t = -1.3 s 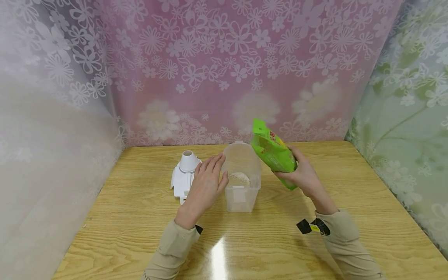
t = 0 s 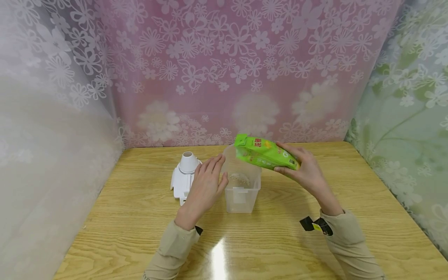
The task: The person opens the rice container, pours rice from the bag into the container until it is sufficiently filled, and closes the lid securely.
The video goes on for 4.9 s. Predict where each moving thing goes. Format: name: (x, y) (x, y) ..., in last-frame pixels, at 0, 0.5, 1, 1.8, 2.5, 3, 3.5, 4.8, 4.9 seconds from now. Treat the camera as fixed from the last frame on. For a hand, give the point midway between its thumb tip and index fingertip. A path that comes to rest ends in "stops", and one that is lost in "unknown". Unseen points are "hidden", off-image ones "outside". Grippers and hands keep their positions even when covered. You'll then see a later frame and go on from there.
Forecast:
right hand: (281, 156) (278, 157) (278, 157) (277, 157) (277, 159) (276, 160) stops

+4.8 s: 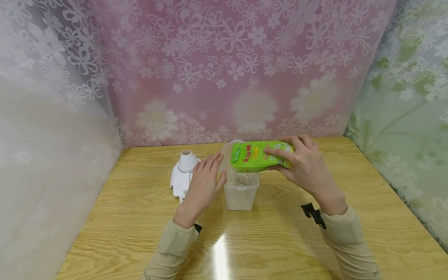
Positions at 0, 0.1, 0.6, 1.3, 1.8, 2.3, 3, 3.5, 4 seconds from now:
green rice bag: (261, 155) (261, 154) (257, 155) (258, 155) (257, 156) (256, 157) (255, 158) stops
right hand: (272, 161) (272, 160) (268, 160) (268, 160) (267, 161) (267, 162) (266, 164) (263, 166) (262, 162)

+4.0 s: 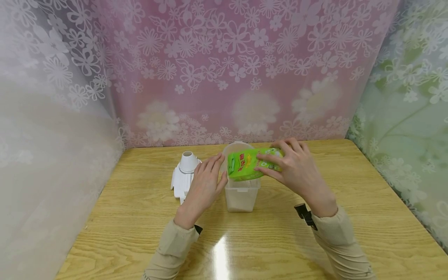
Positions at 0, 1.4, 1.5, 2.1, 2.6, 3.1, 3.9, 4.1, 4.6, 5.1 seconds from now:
right hand: (263, 164) (262, 161) (262, 161) (264, 160) (261, 164) (261, 164) (264, 157) (265, 154) stops

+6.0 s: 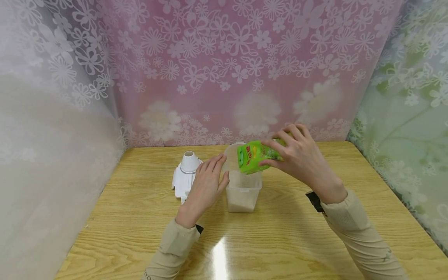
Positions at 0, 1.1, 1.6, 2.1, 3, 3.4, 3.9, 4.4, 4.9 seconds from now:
green rice bag: (260, 155) (264, 157) (265, 159) (265, 154) (264, 164) (264, 160) (265, 157) (262, 161) (260, 160)

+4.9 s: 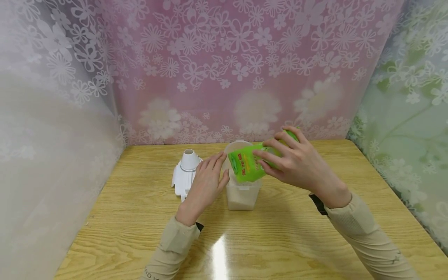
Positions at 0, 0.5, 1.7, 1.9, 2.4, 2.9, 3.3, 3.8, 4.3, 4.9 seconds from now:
right hand: (263, 157) (261, 158) (268, 158) (270, 159) (272, 160) (275, 162) (277, 161) stops

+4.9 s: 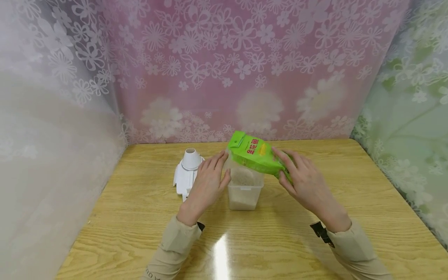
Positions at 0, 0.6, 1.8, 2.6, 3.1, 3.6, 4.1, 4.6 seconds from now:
green rice bag: (260, 156) (275, 142) (289, 141) (294, 145) (296, 154) (298, 161) (299, 166) (298, 165)
right hand: (281, 160) (296, 149) (305, 147) (309, 150) (311, 155) (310, 162) (308, 160) (303, 162)

